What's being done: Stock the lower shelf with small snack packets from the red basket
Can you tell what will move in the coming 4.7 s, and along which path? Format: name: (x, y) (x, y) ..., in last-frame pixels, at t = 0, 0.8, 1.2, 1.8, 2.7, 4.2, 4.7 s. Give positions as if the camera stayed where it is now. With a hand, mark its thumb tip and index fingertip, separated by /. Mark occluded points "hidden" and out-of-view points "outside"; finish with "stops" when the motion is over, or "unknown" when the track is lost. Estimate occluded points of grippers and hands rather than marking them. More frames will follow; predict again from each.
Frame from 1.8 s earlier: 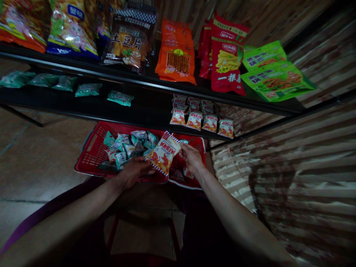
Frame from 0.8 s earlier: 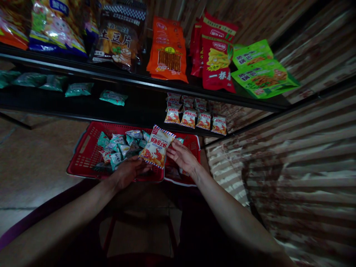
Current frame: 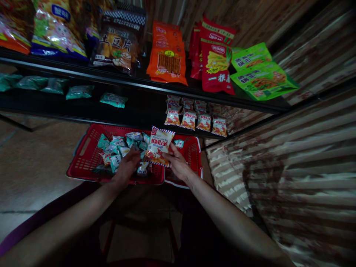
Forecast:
white and orange snack packet with striped edges: (159, 146) (146, 161) (149, 170) (153, 166) (158, 172) (146, 152) (156, 149)
left hand: (142, 155)/(142, 154) (147, 155)/(150, 151) (152, 166)/(154, 158) (151, 162)/(153, 155) (158, 174)/(159, 166) unknown
right hand: (162, 154)/(165, 141) (162, 154)/(161, 146) (161, 153)/(161, 152) (166, 149)/(166, 149) (162, 151)/(163, 153) (148, 171)/(148, 151) (162, 152)/(160, 150)

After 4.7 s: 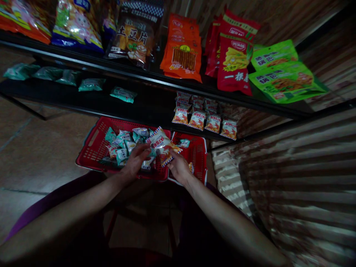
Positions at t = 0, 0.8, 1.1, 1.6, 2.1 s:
white and orange snack packet with striped edges: (163, 146) (153, 152) (152, 155) (150, 153) (155, 164)
left hand: (151, 149)/(151, 146) (139, 144)/(138, 146) (139, 146)/(138, 148) (141, 144)/(137, 148) (152, 156)/(152, 155)
right hand: (169, 149)/(167, 147) (157, 164)/(157, 164) (156, 166)/(155, 167) (162, 162)/(159, 160) (161, 166)/(159, 162)

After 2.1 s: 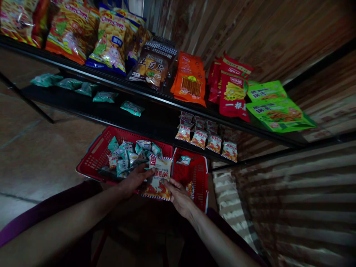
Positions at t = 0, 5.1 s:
left hand: (157, 170)/(156, 169) (161, 114)/(164, 114)

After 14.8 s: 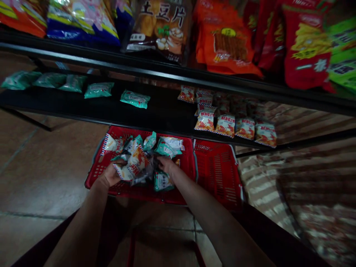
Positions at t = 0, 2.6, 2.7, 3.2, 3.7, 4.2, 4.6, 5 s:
white and orange snack packet with striped edges: (133, 165) (174, 159) (173, 157) (176, 160) (169, 160) (179, 175) (194, 173) (200, 164)
left hand: (128, 162)/(132, 158) (163, 165)/(162, 160) (163, 164)/(162, 160) (166, 167)/(164, 158) (151, 164)/(151, 159) (158, 172)/(157, 165) (171, 155)/(171, 155) (180, 160)/(178, 155)
right hand: (156, 155)/(156, 156) (178, 174)/(175, 170) (179, 173)/(177, 168) (176, 179)/(182, 165) (172, 168)/(174, 159) (179, 169)/(177, 170) (213, 169)/(211, 162) (217, 152)/(209, 138)

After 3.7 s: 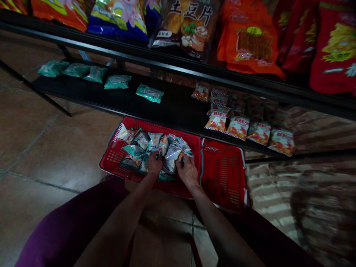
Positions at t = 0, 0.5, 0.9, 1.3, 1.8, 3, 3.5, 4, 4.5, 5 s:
white and orange snack packet with striped edges: (177, 154) (185, 168) (202, 163) (208, 157) (200, 150) hidden (197, 171) (207, 154) (211, 154) (217, 153)
left hand: (159, 156)/(159, 151) (165, 163)/(165, 157) (181, 147)/(180, 147) (190, 151)/(188, 147) (178, 140)/(177, 141) unknown
right hand: (179, 161)/(181, 153) (186, 163)/(184, 164) (221, 161)/(219, 156) (227, 147)/(220, 134) (221, 145)/(219, 142) (216, 164)/(215, 155) (219, 154)/(215, 155) (228, 147)/(229, 149) (233, 147)/(236, 149) (236, 149)/(240, 149)

